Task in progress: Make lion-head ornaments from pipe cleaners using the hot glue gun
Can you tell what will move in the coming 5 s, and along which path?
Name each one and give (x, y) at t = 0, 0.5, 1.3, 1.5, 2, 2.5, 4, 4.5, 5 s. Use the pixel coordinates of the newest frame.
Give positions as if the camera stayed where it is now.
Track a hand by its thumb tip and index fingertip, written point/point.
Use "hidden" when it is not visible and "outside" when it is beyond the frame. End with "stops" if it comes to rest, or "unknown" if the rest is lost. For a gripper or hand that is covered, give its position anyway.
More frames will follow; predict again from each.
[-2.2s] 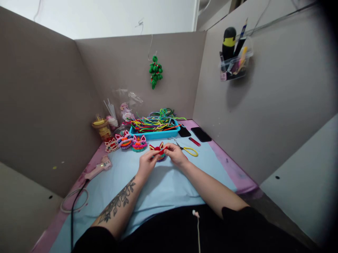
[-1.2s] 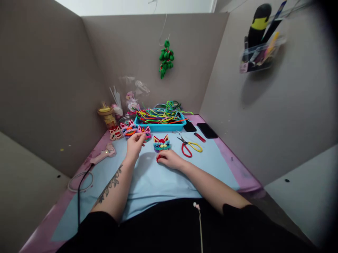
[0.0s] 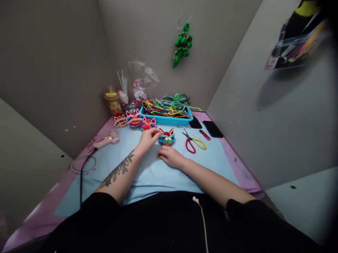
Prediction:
small red pipe-cleaner piece: (160, 155) (169, 140) (171, 138) (172, 136) (171, 136) (171, 134) (171, 137) stops
left hand: (161, 134)/(162, 134) (167, 138)/(166, 141) (171, 138)/(169, 142) (170, 137)/(169, 142) (168, 138)/(169, 137) (169, 139)/(169, 135) (169, 140)/(170, 138) stops
right hand: (160, 157)/(158, 158) (169, 141)/(167, 140) (176, 135)/(174, 136) (173, 137)/(170, 134) (173, 137)/(172, 136) (174, 135)/(173, 135) (174, 138)/(171, 138) (175, 137)/(172, 136) (175, 137)/(173, 138)

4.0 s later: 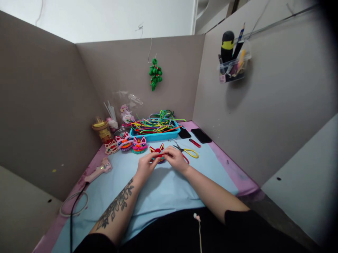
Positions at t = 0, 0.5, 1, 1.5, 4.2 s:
right hand: (163, 155)/(161, 155) (165, 154)/(162, 153) (164, 154)/(163, 156) (165, 156)/(163, 157) (157, 130)/(158, 130)

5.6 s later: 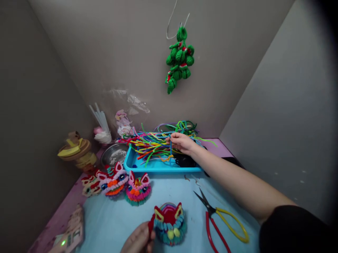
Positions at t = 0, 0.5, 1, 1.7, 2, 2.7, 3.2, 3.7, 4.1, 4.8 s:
small red pipe-cleaner piece: hidden hidden (143, 217) outside outside outside outside outside outside outside
blue pipe cleaner: (171, 147) (177, 142) (184, 178) outside outside outside outside outside outside outside
right hand: (170, 138)/(173, 138) (177, 137)/(173, 136) (158, 164)/(154, 164) outside outside outside outside outside outside outside

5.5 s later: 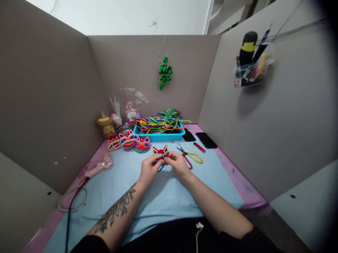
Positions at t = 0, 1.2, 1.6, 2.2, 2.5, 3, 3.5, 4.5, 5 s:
small red pipe-cleaner piece: (163, 157) (155, 152) (153, 150) (157, 152) (161, 154) (164, 156) (165, 156) (165, 157) (167, 158)
blue pipe cleaner: (162, 166) hidden (152, 166) (158, 164) (161, 163) (163, 168) (165, 175) (160, 171) (163, 158)
left hand: (163, 160)/(164, 157) (155, 153)/(153, 151) (153, 152)/(151, 151) (157, 154)/(155, 152) (162, 157)/(159, 155) (163, 158)/(161, 155) (164, 159)/(163, 154) stops

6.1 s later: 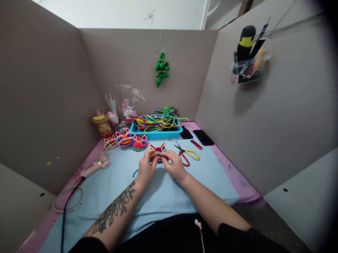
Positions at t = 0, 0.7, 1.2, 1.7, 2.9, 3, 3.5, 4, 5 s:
blue pipe cleaner: (144, 167) (144, 165) (146, 163) (146, 164) (157, 162) (159, 162) (167, 172) (166, 171) (169, 170)
left hand: (158, 158)/(155, 151) (158, 157)/(155, 152) (158, 157)/(154, 155) (160, 159)/(156, 157) (162, 158)/(161, 155) (162, 158)/(160, 154) (162, 158)/(162, 156) (161, 158)/(159, 156) (160, 158)/(159, 157)
right hand: (163, 158)/(158, 156) (163, 156)/(159, 155) (161, 157)/(159, 155) (160, 160)/(160, 159) (163, 157)/(161, 156) (164, 157)/(161, 156) (163, 153)/(164, 151) (163, 155)/(166, 152) (162, 157)/(164, 157)

